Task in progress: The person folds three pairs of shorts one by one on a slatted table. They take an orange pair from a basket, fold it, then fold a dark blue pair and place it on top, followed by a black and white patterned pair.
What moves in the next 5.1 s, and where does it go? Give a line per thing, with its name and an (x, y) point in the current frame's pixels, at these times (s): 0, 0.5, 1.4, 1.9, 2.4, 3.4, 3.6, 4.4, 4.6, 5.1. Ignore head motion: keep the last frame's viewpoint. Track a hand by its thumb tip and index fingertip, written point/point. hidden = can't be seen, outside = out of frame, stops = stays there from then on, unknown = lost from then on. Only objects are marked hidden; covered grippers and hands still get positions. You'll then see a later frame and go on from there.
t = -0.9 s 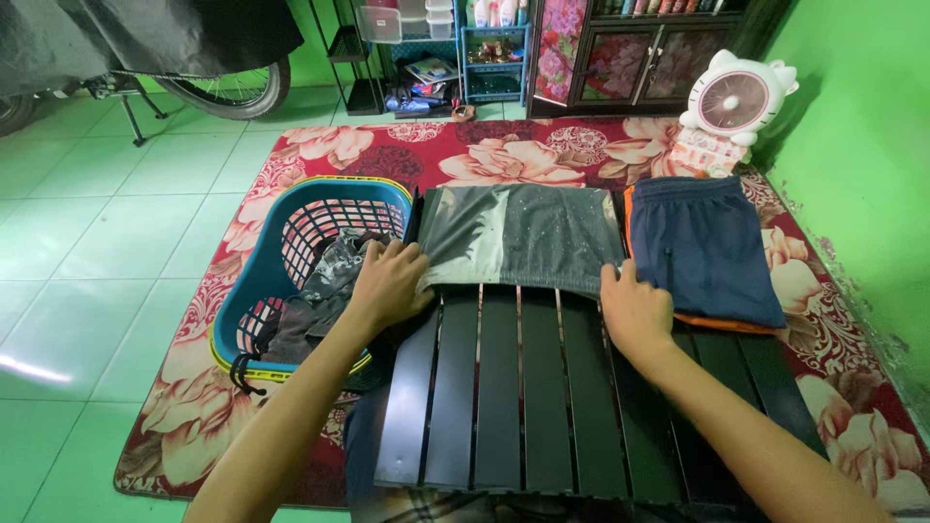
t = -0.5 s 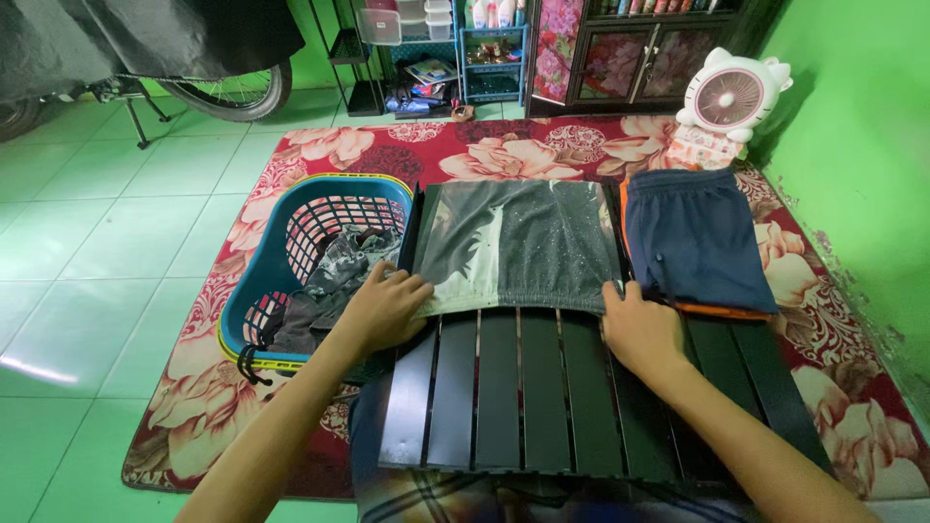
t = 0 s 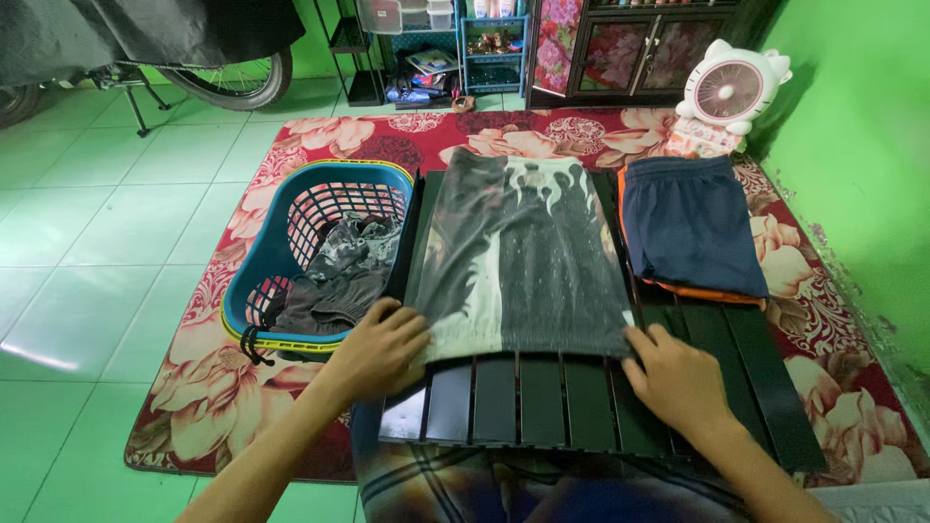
black and white patterned shorts: (523, 257) (518, 278) (522, 276) (520, 276) (525, 284) (522, 276) (520, 276) (507, 268) stops
left hand: (422, 368)/(424, 338) (459, 300)/(452, 276) (499, 211)/(488, 187) (480, 191)/(477, 172) (459, 180)/(451, 170) (486, 202)/(473, 179) (485, 199)/(470, 177) (474, 310)/(449, 265) (457, 322)/(447, 281) (427, 379)/(429, 344)
right hand: (625, 361)/(629, 330) (603, 310)/(610, 286) (550, 209)/(557, 186) (562, 189)/(579, 171) (575, 174)/(582, 172) (537, 199)/(543, 174) (537, 206)/(546, 179) (567, 309)/(580, 264) (573, 335)/(584, 287) (618, 376)/(612, 344)

